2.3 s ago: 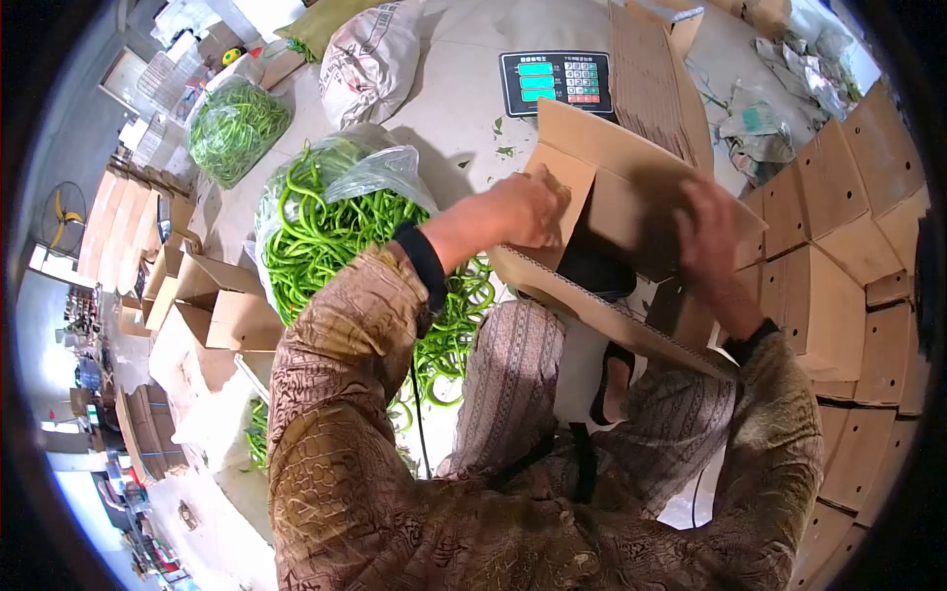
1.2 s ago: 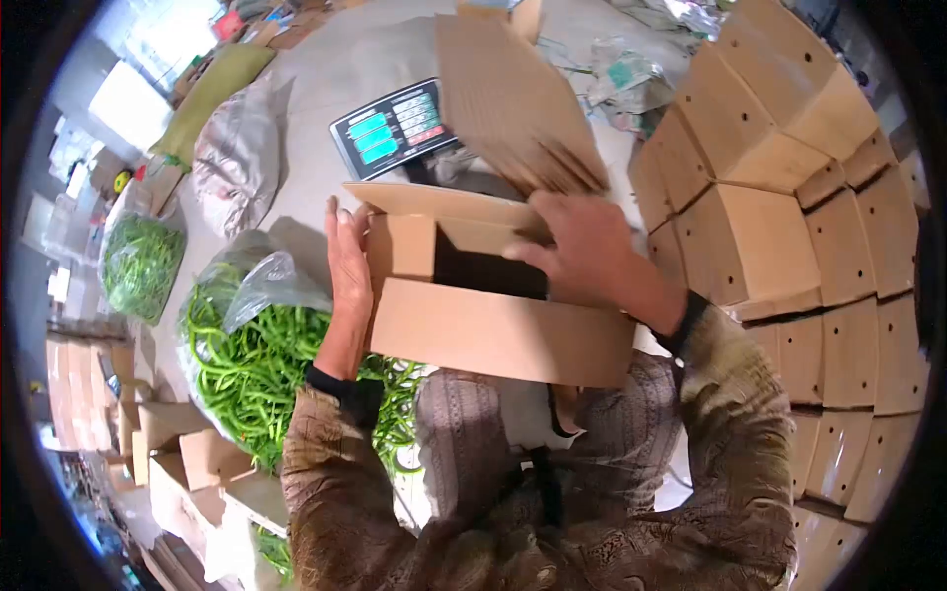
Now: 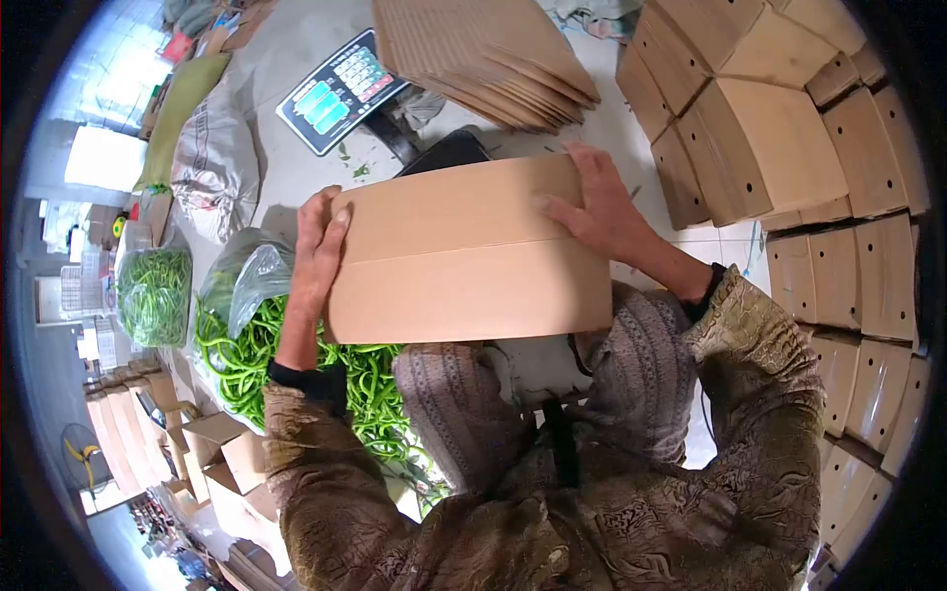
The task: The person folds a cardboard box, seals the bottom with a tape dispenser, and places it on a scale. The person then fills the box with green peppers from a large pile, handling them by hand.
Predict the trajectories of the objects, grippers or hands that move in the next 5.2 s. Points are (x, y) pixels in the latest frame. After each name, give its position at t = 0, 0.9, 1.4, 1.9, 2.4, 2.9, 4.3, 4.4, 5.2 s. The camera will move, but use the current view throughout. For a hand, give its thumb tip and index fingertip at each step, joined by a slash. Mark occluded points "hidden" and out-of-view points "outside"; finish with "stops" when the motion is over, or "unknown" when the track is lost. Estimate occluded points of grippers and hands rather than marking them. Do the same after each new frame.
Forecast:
brown cardboard box: (471, 251) (476, 250) (478, 247) (471, 232) (474, 233) (474, 235) (476, 242) (464, 247) (438, 262)
yellow tape dispenser: hidden (645, 308) (710, 278) (687, 276) (676, 287) (695, 303) (634, 212) (517, 207) (437, 200)
left hand: (340, 214)/(334, 192) (340, 206)/(338, 201) (341, 203)/(339, 193) (336, 204)/(332, 188) (342, 219)/(337, 200) (345, 214)/(340, 198) (346, 227)/(335, 211) (345, 228)/(333, 211) (341, 232)/(326, 213)
right hand: (548, 197)/(566, 143) (664, 303)/(663, 283) (722, 294)/(727, 274) (683, 290)/(705, 285) (669, 302)/(688, 302) (703, 310)/(716, 299) (636, 289)/(635, 194) (532, 262)/(526, 169) (456, 233)/(431, 204)

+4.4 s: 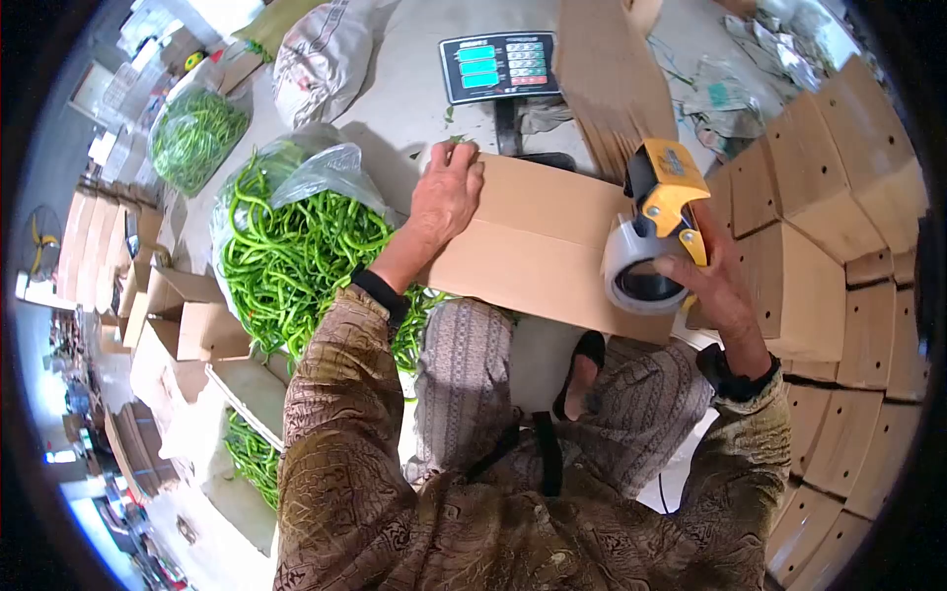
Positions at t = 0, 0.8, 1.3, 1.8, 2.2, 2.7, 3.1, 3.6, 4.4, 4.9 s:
brown cardboard box: (550, 244) (526, 243) (526, 237) (526, 237) (526, 237) (526, 237) (526, 237) (526, 237) (520, 232) (536, 242)
yellow tape dispenser: (658, 226) (581, 192) (570, 197) (569, 206) (562, 207) (547, 203) (535, 200) (517, 203) (542, 212) (559, 184)
left hand: (477, 169)/(473, 150) (472, 170)/(467, 147) (486, 214)/(498, 203) (509, 228)/(508, 227) (506, 224)/(499, 217) (472, 190)/(485, 164) (470, 178)/(477, 139) (440, 123)/(445, 106) (443, 161)/(439, 137) (455, 165)/(446, 146)
right hand: (659, 264)/(669, 207) (584, 223)/(568, 193) (569, 242)/(555, 195) (571, 248)/(565, 195) (563, 250)/(559, 192) (546, 238)/(551, 178) (531, 239)/(539, 187) (518, 242)/(534, 190) (540, 244)/(542, 200) (587, 218)/(581, 154)

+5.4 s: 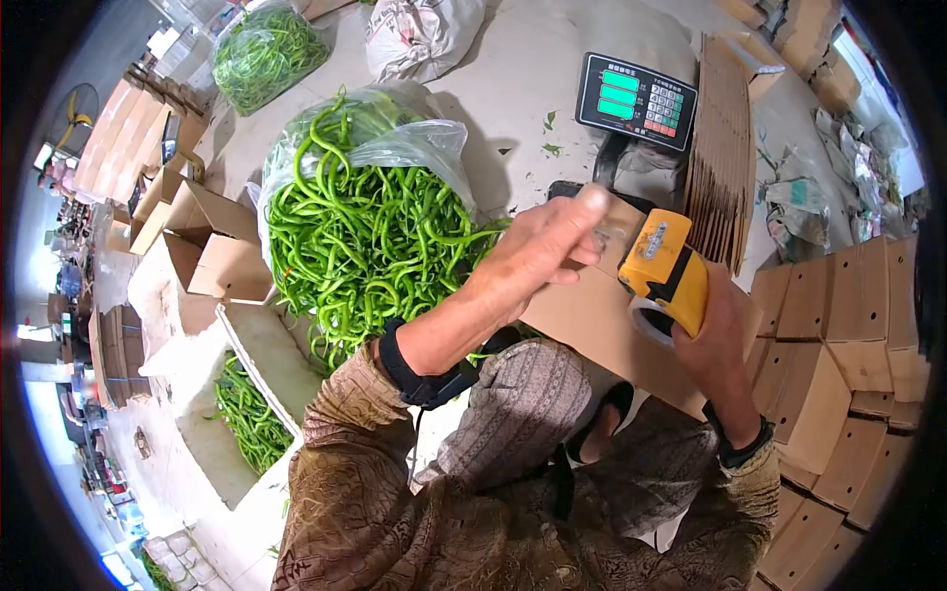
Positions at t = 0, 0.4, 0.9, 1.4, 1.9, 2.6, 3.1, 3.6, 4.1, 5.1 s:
brown cardboard box: (621, 303) (621, 303) (621, 303) (621, 303) (621, 303) (626, 304) (659, 323) (679, 336) (685, 336) (699, 338)
yellow tape dispenser: (663, 275) (643, 275) (643, 276) (624, 273) (621, 270) (618, 279) (750, 393) (740, 396) (738, 396) (704, 390)
left hand: (589, 189)/(596, 228) (590, 220)/(586, 242) (472, 182)/(468, 199) (523, 224)/(517, 236) (543, 221)/(541, 214) (620, 200)/(605, 178) (612, 208)/(599, 175) (621, 206)/(601, 184) (621, 203)/(603, 186) (628, 204)/(611, 185)
right hand: (677, 317)/(697, 271) (666, 320)/(685, 267) (673, 311)/(684, 274) (656, 306)/(663, 267) (640, 299)/(657, 258) (647, 322)/(664, 271) (760, 422)/(782, 392) (742, 420)/(765, 394) (746, 420)/(765, 393) (714, 409)/(724, 389)

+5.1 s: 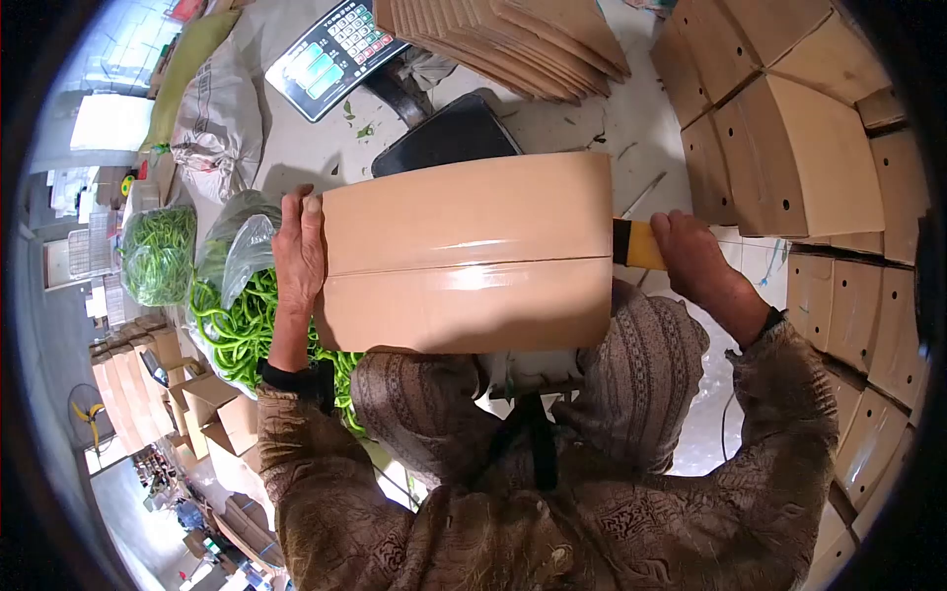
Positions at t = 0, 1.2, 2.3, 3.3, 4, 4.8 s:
brown cardboard box: (466, 256) (464, 237) (320, 344) (423, 245) (453, 224) (452, 199)
left hand: (311, 197)/(308, 185) (305, 172)/(307, 167) (214, 302)/(229, 268) (338, 271)/(353, 246) (353, 246)/(339, 241) unknown
right hand: (673, 256)/(663, 227) (641, 193)/(650, 178) (463, 337)/(457, 281) (532, 157)/(528, 168) (559, 134)/(560, 132) unknown

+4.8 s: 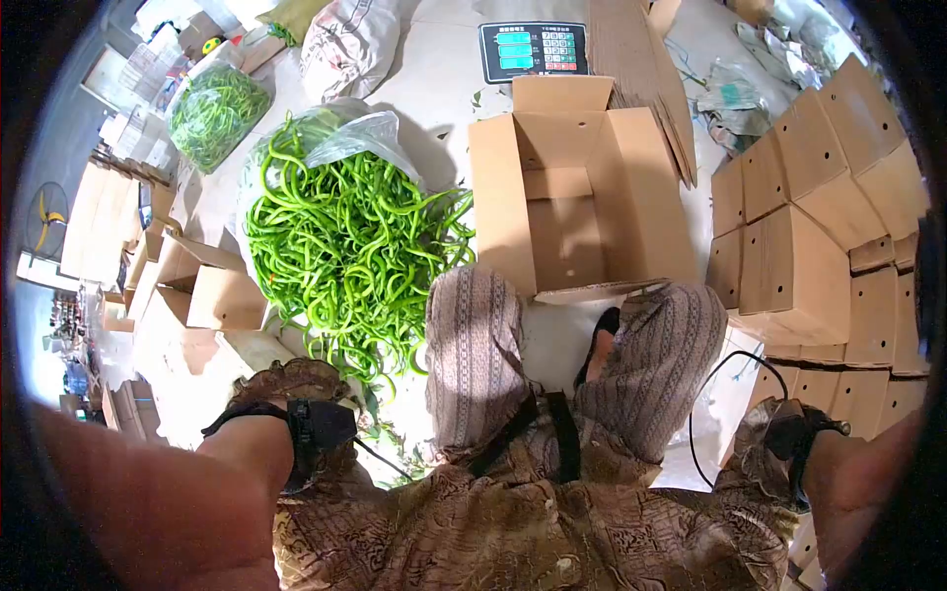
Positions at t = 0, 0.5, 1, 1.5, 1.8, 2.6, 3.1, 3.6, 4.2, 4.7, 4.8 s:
white plastic bag: hidden hidden hidden (426, 536) (453, 529) (438, 532) (454, 506) hidden hidden hidden hidden

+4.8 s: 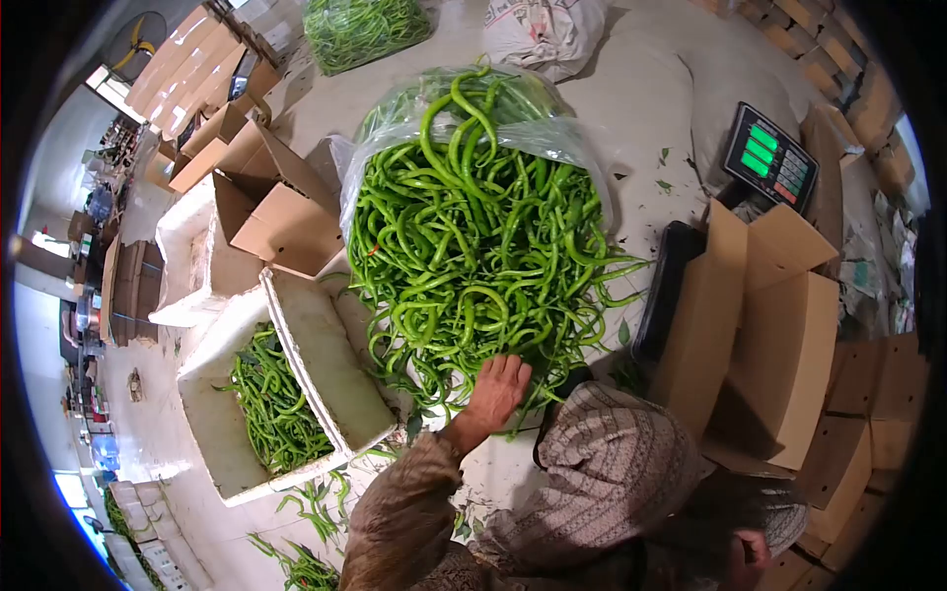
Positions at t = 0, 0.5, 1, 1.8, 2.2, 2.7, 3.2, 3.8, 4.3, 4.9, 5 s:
a few long green peppers: hidden (430, 351) (269, 426) hidden hidden hidden hidden hidden hidden hidden hidden
curved green pepper: (488, 293) (488, 293) (488, 293) (482, 288) (472, 298) (470, 330) (596, 371) hidden hidden hidden hidden
left hand: (517, 383)/(519, 374) (434, 363)/(429, 355) (284, 430)/(294, 440) (497, 307)/(490, 297) (492, 326)/(480, 303) (434, 371)/(441, 350) (513, 384)/(499, 355) (517, 362)/(487, 324) (507, 372)/(496, 352) (540, 385)/(515, 334) (551, 398)/(517, 336)
right hand: (736, 540)/(735, 534) (676, 481)/(675, 462) (655, 474)/(662, 456) (643, 444)/(646, 431) (643, 438)/(644, 427) (614, 423)/(610, 412) (593, 346)/(584, 346) (526, 355)/(537, 316) (529, 370)/(528, 347) (547, 377)/(552, 309) (585, 398)/(570, 298)

